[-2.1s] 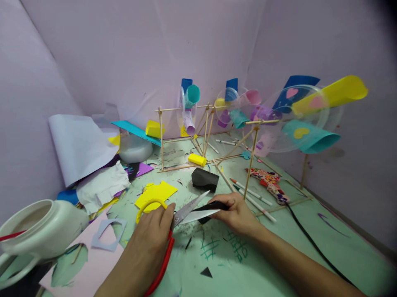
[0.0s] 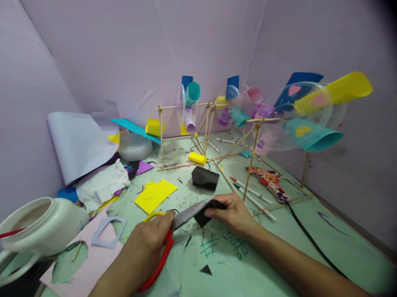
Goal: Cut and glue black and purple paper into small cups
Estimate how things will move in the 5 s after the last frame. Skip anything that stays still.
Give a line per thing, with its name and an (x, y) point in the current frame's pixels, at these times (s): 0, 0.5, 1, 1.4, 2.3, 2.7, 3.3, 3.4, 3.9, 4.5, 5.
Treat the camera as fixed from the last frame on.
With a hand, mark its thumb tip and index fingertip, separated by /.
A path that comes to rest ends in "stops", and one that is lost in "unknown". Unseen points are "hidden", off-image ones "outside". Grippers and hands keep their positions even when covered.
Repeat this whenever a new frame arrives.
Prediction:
scissors with red and yellow handles: (172, 225) (133, 207) (128, 207) stops
black paper cup: (206, 213) (204, 208) (203, 208) (189, 216) (189, 227) (196, 226) (197, 219) (189, 210) (198, 211) (196, 210) (182, 205)
left hand: (163, 231)/(177, 217) (136, 204)/(134, 204) (168, 203)/(167, 197) (185, 210)/(181, 197) (200, 240)/(191, 209) (195, 242)/(193, 215) (188, 223)/(193, 219) (180, 210)/(182, 208) (190, 219)/(191, 216) (185, 213)/(183, 210) (173, 206)/(178, 198)
right hand: (203, 215)/(201, 214) (201, 211)/(199, 205) (205, 214)/(197, 203) (205, 217)/(200, 184) (197, 255)/(195, 199) (197, 241)/(192, 212) (196, 239)/(190, 201) (201, 221)/(195, 190) (217, 183)/(196, 186) (216, 185)/(198, 188) (204, 216)/(194, 185)

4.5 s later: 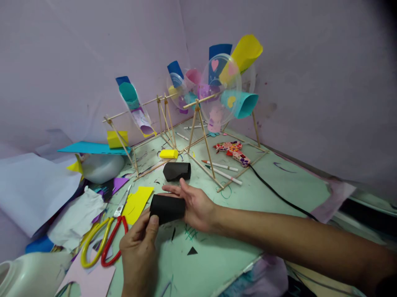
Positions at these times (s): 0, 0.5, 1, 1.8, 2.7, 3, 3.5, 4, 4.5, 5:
black paper cup: (167, 208) (156, 208) (167, 218) (163, 226) (168, 225) (165, 224) (161, 222) (159, 221) stops
left hand: (157, 215)/(157, 213) (147, 213)/(149, 204) (156, 219)/(146, 210) (159, 223)/(159, 225) (166, 232)/(163, 206) (168, 227)/(163, 210) (156, 227)/(156, 220) (153, 236)/(162, 226) (149, 241)/(162, 234) (141, 238)/(151, 231)
right hand: (180, 177)/(163, 187) (164, 214)/(158, 187) (164, 224)/(160, 207) (164, 219)/(163, 215) (165, 266)/(151, 225) (164, 252)/(154, 222) (164, 226)/(152, 225) (173, 220)/(158, 229) (173, 225)/(158, 235) (171, 207)/(164, 186)

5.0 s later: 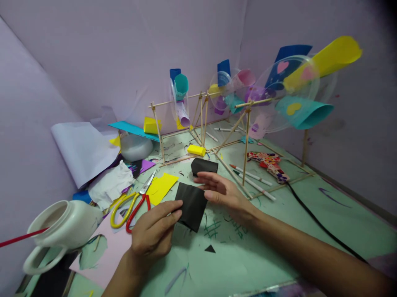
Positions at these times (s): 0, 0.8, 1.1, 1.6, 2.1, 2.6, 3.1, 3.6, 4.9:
black paper cup: (190, 206) (194, 212) (196, 218) (197, 219) (202, 211) (209, 197) (224, 176) (220, 182) (208, 199)
flat yellow paper piece: (161, 187) (161, 187) (161, 187) (161, 187) (161, 187) (161, 187) (161, 187) (161, 187) (149, 177)
thin pale lavender paper scrap: (176, 278) (176, 278) (176, 278) (176, 278) (176, 278) (176, 278) (176, 278) (180, 279) (180, 230)
left hand: (173, 217)/(185, 214) (189, 211)/(184, 221) (191, 215)/(187, 221) (192, 211)/(184, 221) (192, 210)/(192, 218) (206, 241)/(213, 246) (136, 197)/(136, 195) (167, 283)/(165, 290) (143, 188)/(147, 192)
right hand: (205, 198)/(198, 177) (194, 211)/(195, 193) (193, 214)/(198, 210) (194, 210)/(204, 209) (201, 199)/(208, 199) (205, 191)/(206, 188) (224, 168)/(226, 166) (218, 175)/(221, 172) (204, 193)/(209, 193)

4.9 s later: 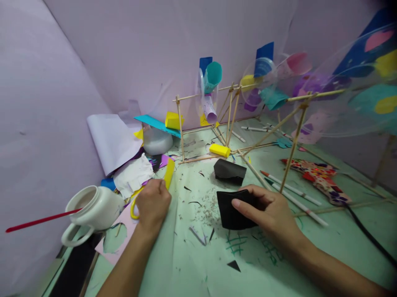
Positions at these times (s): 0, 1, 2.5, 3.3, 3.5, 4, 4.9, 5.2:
black paper cup: (236, 210) (225, 221) (228, 230) (226, 230) (229, 232) (236, 211) (231, 228) (229, 225)
flat yellow paper piece: (169, 172) (184, 166) stops
left hand: (163, 184)/(165, 188) (191, 198)/(193, 200) (211, 217)/(215, 225) (184, 192)/(184, 194) (170, 185)/(171, 180) (182, 189)/(185, 193) (212, 215)/(220, 213) (209, 212)/(213, 211)
right hand: (232, 202)/(236, 202) (221, 213)/(224, 213) (218, 222)/(217, 220) (220, 219)/(220, 216) (221, 216)/(223, 214) (231, 199)/(231, 193) (221, 215)/(222, 214) (224, 211)/(223, 212)

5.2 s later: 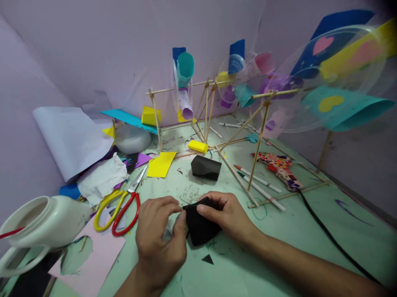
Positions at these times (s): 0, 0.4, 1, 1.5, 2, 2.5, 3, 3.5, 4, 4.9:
black paper cup: (201, 223) (200, 224) (198, 227) (198, 228) (200, 232) (200, 225) (200, 230) (200, 234) (200, 236) (196, 228)
left hand: (181, 213)/(185, 211) (180, 210)/(185, 213) (183, 212)/(185, 220) (185, 214)/(187, 222) (186, 213)/(186, 224) (192, 215)/(190, 205) (189, 212)/(191, 218) (193, 215)/(192, 222) (192, 214)/(189, 221) (190, 209)/(188, 215)
right hand: (196, 209)/(197, 210) (195, 211)/(195, 211) (192, 218)/(192, 216) (191, 220)/(192, 218) (193, 216)/(191, 220) (197, 206)/(197, 210) (196, 211)/(195, 217) (195, 212)/(196, 219) (195, 207)/(196, 219) (193, 220)/(192, 214)

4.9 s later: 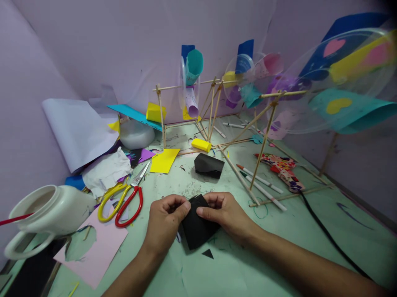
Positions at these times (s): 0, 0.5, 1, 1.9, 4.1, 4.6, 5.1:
black paper cup: (198, 222) (198, 222) (199, 219) (198, 214) (198, 223) (200, 224) (153, 194)
patterned hot glue gun: (280, 169) (280, 169) (280, 169) (280, 169) (283, 169) (290, 160) (359, 189)
left hand: (192, 204)/(190, 209) (175, 186)/(175, 188) (189, 208)/(186, 205) (189, 215)/(188, 208) (185, 218)/(183, 231) (188, 218)/(186, 230) (134, 191)/(139, 194)
right hand: (196, 214)/(194, 209) (197, 214)/(194, 207) (198, 211)/(193, 204) (194, 227)/(193, 187) (278, 162)/(293, 173) (291, 162)/(289, 172) (340, 203)/(341, 215)

